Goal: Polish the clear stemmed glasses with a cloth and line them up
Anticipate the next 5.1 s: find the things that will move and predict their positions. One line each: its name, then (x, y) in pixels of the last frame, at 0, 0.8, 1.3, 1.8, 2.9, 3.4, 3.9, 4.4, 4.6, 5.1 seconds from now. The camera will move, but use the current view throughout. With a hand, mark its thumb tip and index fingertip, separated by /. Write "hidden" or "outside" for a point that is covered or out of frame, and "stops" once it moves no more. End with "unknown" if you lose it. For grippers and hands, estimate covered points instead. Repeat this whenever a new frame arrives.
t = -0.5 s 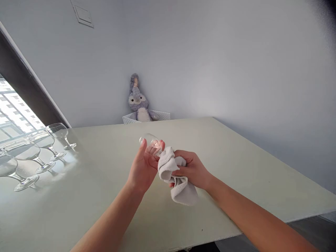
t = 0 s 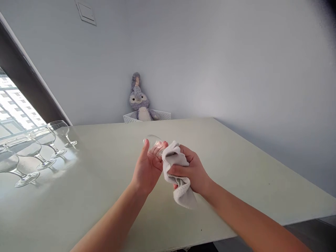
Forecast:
white cloth: (177, 174) (174, 173) (193, 156) (249, 178) (259, 188) (252, 186) (189, 184) (181, 189) (175, 186) (184, 189)
small clear stemmed glass: (156, 148) (152, 147) (164, 141) (209, 108) (205, 120) stops
clear stemmed glass: (10, 165) (10, 165) (10, 165) (10, 165) (10, 165) (10, 165) (10, 165) (10, 165) outside outside
left hand: (149, 140)/(163, 145) (146, 140)/(163, 146) (155, 136)/(165, 135) (220, 107)/(208, 99) (212, 119)/(202, 113) (224, 139)/(232, 151) (187, 161)/(180, 163) outside (24, 171)/outside (17, 170)/(5, 168)
right hand: (167, 168)/(173, 161) (169, 163)/(167, 162) (198, 132)/(194, 148) (250, 158)/(242, 164) (268, 172)/(253, 171) (268, 164)/(247, 175) (192, 181)/(176, 166) (180, 166)/(177, 170) (179, 167)/(175, 168) (185, 167)/(187, 165)

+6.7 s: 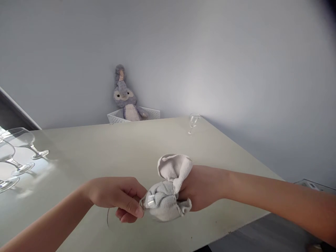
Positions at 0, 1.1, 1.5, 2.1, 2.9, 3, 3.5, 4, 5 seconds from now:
white cloth: (170, 188) (179, 177) (184, 172) (174, 197) (171, 186) (165, 187) (160, 204) (180, 177) (163, 159)
clear stemmed glass: (150, 203) (164, 227) (173, 178) (160, 188) (156, 174) (153, 177) (148, 219) (162, 172) (151, 158)
left hand: (143, 215)/(130, 214) (157, 251)/(138, 251) (167, 190)/(159, 202) (150, 190)/(155, 184) (137, 179)/(149, 169) (133, 180)/(147, 170) (144, 240)/(138, 245) (143, 174)/(146, 170) (140, 167)/(139, 158)

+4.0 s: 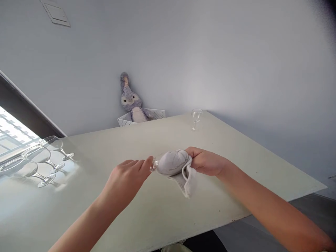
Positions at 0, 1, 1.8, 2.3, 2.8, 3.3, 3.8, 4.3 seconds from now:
white cloth: (178, 168) (164, 153) (158, 170) (173, 155) (170, 150) (166, 155) (172, 198) (168, 174)
clear stemmed glass: (163, 165) (154, 153) (160, 156) (164, 157) (172, 154) (172, 142) (168, 153) (159, 148)
left hand: (147, 166)/(149, 163) (145, 162)/(144, 154) unknown
right hand: (191, 171)/(184, 169) (173, 158)/(167, 153) (147, 153)/(160, 160) (177, 140)/(170, 147) (165, 165)/(165, 152) (164, 155)/(164, 164) (173, 191)/(168, 187) (165, 178)/(166, 178)

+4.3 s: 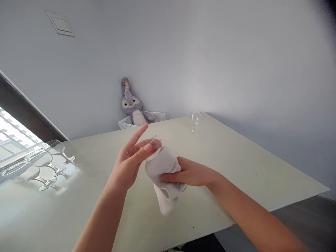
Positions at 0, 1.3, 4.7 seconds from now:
white cloth: (165, 176) (191, 141) (175, 150)
clear stemmed glass: (155, 151) (141, 146) (147, 148)
left hand: (151, 143)/(148, 126) (119, 140)/(130, 133) (132, 146)/(133, 133)
right hand: (162, 180)/(163, 181) (229, 130)/(192, 126) (184, 135)/(178, 148)

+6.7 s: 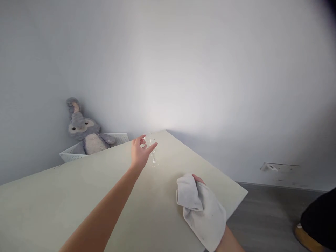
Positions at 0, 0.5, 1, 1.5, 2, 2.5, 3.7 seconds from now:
white cloth: (202, 210) (203, 208) (202, 209) (182, 212) (91, 249) (94, 240) (131, 173)
clear stemmed glass: outside outside outside outside outside outside (21, 217)
left hand: (156, 143)/(147, 136) (157, 143)/(148, 139) (158, 144)/(147, 133) (157, 170)/(163, 172) (44, 215)/(57, 198) outside (21, 235)/(30, 208)
right hand: (192, 175)/(196, 185) (195, 175)/(198, 185) (196, 175)/(196, 184) (176, 181)/(170, 183) (120, 237)/(116, 217) (101, 222)/(116, 198) (122, 193)/(125, 187)

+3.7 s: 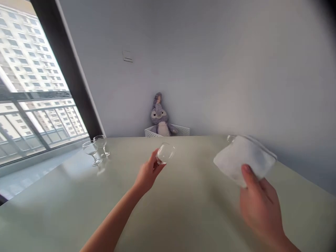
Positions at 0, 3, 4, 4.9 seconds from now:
white cloth: (245, 159) hidden (207, 185) (199, 177)
clear stemmed glass: (164, 154) (197, 207) (209, 198) (211, 203)
left hand: (164, 164)/(162, 152) (176, 205)/(186, 196) (188, 193)/(186, 202) unknown

